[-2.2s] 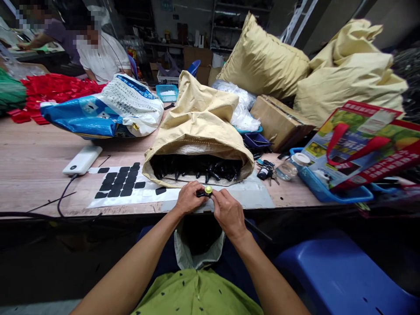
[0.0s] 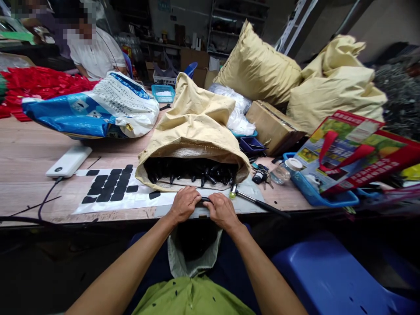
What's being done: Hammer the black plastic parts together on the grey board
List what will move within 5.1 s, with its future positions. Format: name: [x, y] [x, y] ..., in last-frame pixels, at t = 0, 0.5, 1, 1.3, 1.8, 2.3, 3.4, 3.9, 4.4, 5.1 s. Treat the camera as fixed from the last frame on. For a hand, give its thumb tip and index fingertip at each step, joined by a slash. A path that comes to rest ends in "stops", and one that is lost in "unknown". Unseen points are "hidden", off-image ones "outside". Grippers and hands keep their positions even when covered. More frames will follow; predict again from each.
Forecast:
left hand: [201, 196]/[199, 203] [200, 194]/[195, 206] [200, 192]/[195, 204] [199, 191]/[197, 202] [203, 197]/[200, 203] [202, 197]/[201, 201] [200, 202]/[201, 206] [203, 204]/[202, 207] [205, 206]/[203, 206] [200, 213]/[200, 212]
right hand: [206, 201]/[207, 204] [209, 206]/[209, 202] [210, 197]/[210, 207] [209, 195]/[209, 205] [207, 197]/[205, 201] [206, 195]/[204, 200] [201, 206]/[205, 207] [201, 212]/[204, 208] [215, 205]/[209, 200] [216, 202]/[211, 196]

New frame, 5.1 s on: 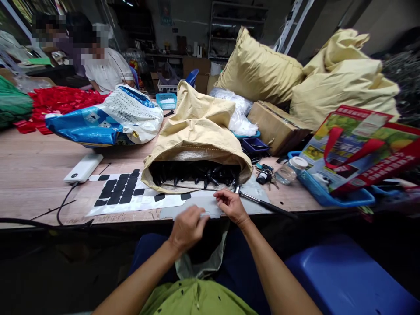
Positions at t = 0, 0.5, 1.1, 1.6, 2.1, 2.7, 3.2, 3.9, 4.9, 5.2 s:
small mallet with yellow tip and black handle: [262, 203] [262, 203] [261, 202] [243, 216] [234, 218] [254, 212] [257, 200] [259, 193] stops
black plastic part: hidden [177, 184] [204, 200] [204, 200] [203, 201] [202, 200] [201, 200] [203, 203] hidden hidden
left hand: [203, 214]/[203, 213] [180, 186]/[177, 188] [205, 203]/[204, 198] [206, 204]/[205, 200] [205, 202]/[206, 200] [201, 202]/[203, 198] [201, 202]/[202, 198] [206, 207]/[205, 204] [195, 178]/[193, 177] [196, 181]/[193, 180]
right hand: [219, 203]/[213, 197] [219, 203]/[214, 197] [249, 198]/[247, 191] [236, 204]/[230, 197] [223, 208]/[214, 198] [242, 201]/[235, 194] [245, 196]/[236, 191] [252, 197]/[245, 193] stops

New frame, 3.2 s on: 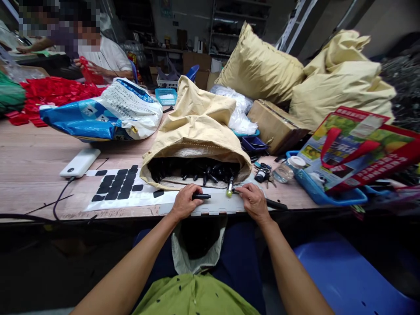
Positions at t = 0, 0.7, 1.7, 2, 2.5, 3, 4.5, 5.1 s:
small mallet with yellow tip and black handle: [256, 198] [258, 190] [258, 191] [258, 191] [258, 191] [258, 191] [249, 207] [262, 193]
black plastic part: hidden hidden hidden [193, 177] [196, 192] [202, 199] stops
left hand: [200, 199]/[201, 195] [205, 204]/[204, 200] [194, 175]/[193, 174] [196, 178]/[193, 177] [191, 192]/[198, 187] [206, 203]/[204, 198] [204, 200]/[204, 198] [201, 190]/[198, 200]
right hand: [244, 193]/[235, 189] [251, 194]/[243, 190] [250, 193]/[244, 190] [250, 194]/[244, 191] [250, 193]/[243, 191] [248, 193]/[242, 190] [239, 197]/[229, 187] [250, 191]/[240, 189]

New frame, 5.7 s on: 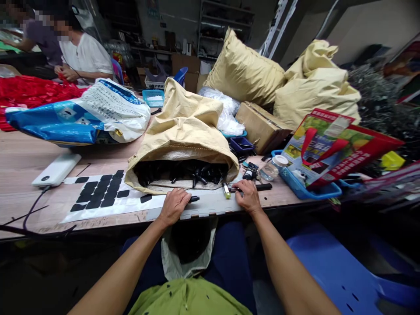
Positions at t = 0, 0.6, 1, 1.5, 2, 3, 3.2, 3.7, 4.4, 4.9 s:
small mallet with yellow tip and black handle: [248, 188] [248, 188] [248, 188] [248, 188] [248, 188] [248, 188] [248, 188] [248, 188] [248, 194] [221, 214]
black plastic part: hidden hidden hidden hidden hidden hidden [173, 186] [176, 200] [190, 203] [189, 202]
left hand: [190, 194]/[187, 204] [189, 193]/[188, 205] [193, 202]/[189, 211] [197, 243]/[197, 241] [191, 159]/[191, 153] [177, 176]/[175, 178] [176, 188]/[174, 184] [175, 202]/[179, 195] [191, 205]/[191, 201] [190, 204]/[192, 198]
right hand: [237, 191]/[233, 188] [238, 191]/[235, 190] [240, 191]/[235, 190] [239, 191]/[235, 190] [240, 191]/[235, 190] [240, 191]/[236, 189] [239, 190]/[235, 189] [239, 190]/[235, 189] [238, 194]/[232, 193] [212, 205]/[203, 196]

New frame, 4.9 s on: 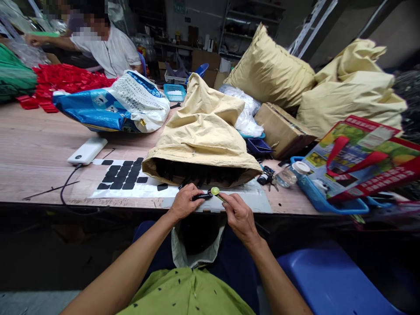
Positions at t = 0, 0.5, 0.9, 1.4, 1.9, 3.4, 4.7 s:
small mallet with yellow tip and black handle: [236, 213] [237, 212] [251, 206] [258, 192] stops
black plastic part: [202, 197] [202, 196] [202, 196] [202, 197] [203, 203] [208, 231] [206, 243]
left hand: [203, 199]/[206, 194] [203, 198]/[206, 194] [202, 199]/[204, 194] [202, 199]/[204, 195] [202, 207]/[204, 202] [206, 232]/[208, 229] [204, 243]/[209, 241]
right hand: [226, 203]/[218, 192] [226, 204]/[218, 193] [244, 198]/[235, 192] [250, 194]/[242, 190] [250, 195]/[244, 187] [212, 235]/[215, 236] [210, 247]/[213, 249]

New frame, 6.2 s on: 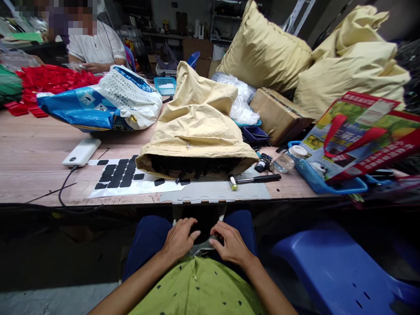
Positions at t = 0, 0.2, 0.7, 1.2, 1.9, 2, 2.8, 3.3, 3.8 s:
small mallet with yellow tip and black handle: [256, 179] [256, 179] [257, 181] [245, 205] [225, 206] [228, 204] [257, 184] [253, 182] [253, 182]
black plastic part: [184, 182] [184, 182] [186, 185] [200, 191] stops
left hand: [198, 230]/[199, 225] [192, 196]/[192, 197] [188, 187]/[185, 185] [201, 194]/[201, 189] [201, 194]/[201, 190] [201, 194]/[201, 190] [200, 190]/[201, 190] [199, 186]/[199, 192] [200, 186]/[198, 194]
right hand: [213, 242]/[213, 238] [222, 227]/[220, 224] [252, 182]/[245, 179] [243, 203]/[237, 193] [224, 202]/[214, 190] [226, 202]/[216, 189] [249, 185]/[240, 181] [246, 185]/[242, 180] [217, 188]/[213, 183]

